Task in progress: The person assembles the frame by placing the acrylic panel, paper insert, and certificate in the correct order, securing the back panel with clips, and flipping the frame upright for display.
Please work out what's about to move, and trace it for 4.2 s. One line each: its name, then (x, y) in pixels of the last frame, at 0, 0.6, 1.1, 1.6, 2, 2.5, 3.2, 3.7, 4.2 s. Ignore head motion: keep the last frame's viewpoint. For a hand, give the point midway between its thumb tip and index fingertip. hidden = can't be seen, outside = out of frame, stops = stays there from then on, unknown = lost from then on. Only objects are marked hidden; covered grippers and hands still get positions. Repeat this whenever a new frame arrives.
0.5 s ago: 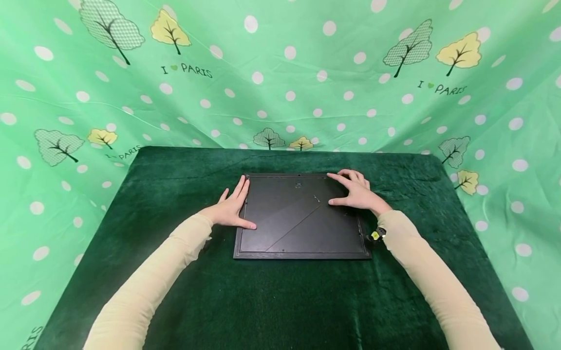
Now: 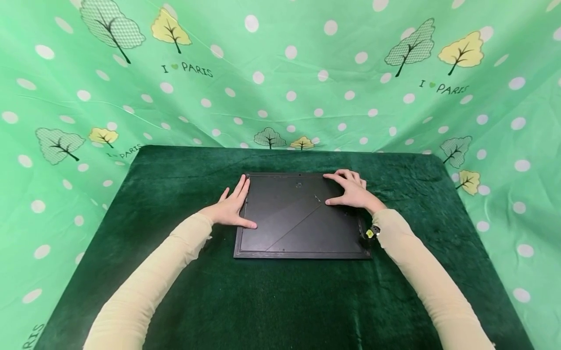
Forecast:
right hand: (322, 189) (322, 189) (322, 190) (322, 189) (325, 172) (322, 176) (322, 177) (323, 177) (347, 173)

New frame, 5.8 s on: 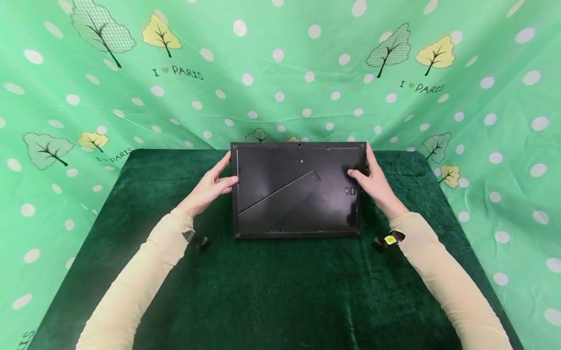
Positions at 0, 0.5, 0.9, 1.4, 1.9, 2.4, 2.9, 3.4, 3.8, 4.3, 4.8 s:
black picture frame: (298, 190) (303, 174) (305, 168) (303, 168) (300, 168) (301, 171) (304, 172) (304, 176) (291, 177) (258, 172) (227, 176)
left hand: (229, 163) (228, 134) (239, 123) (234, 126) (231, 130) (251, 168) (274, 182) (301, 205) (296, 209) (262, 207) (234, 211)
right hand: (358, 154) (369, 133) (375, 139) (367, 134) (363, 123) (353, 107) (354, 110) (335, 104) (306, 96) (265, 94) (226, 100)

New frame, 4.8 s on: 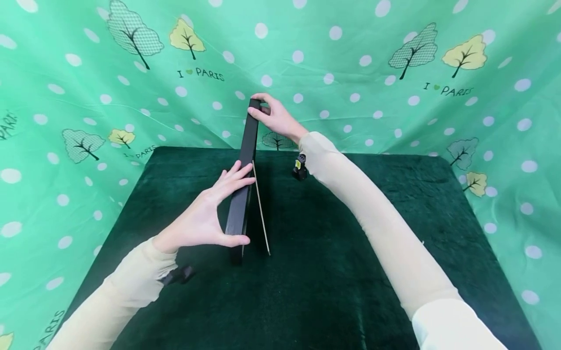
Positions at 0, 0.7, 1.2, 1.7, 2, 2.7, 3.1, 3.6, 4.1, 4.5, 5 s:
black picture frame: (245, 175) (249, 175) (257, 171) (259, 171) (262, 170) (268, 169) (269, 169) (272, 172) (272, 173) (271, 171) (281, 179)
left hand: (250, 210) (258, 204) (270, 196) (273, 195) (277, 194) (299, 183) (300, 180) (259, 123) (259, 94) (260, 95) (251, 101)
right hand: (246, 101) (254, 102) (266, 165) (270, 197) (287, 195) (308, 170) (309, 170) (309, 177) (296, 193) (296, 190) (320, 188)

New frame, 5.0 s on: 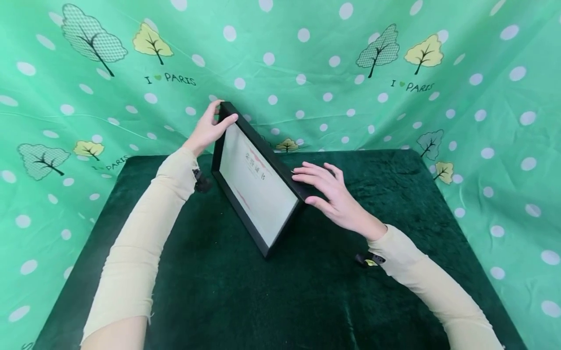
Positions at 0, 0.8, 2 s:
black picture frame: (258, 181) (270, 192) (288, 193)
left hand: (224, 104) (211, 125) (203, 157)
right hand: (296, 188) (339, 171) (365, 149)

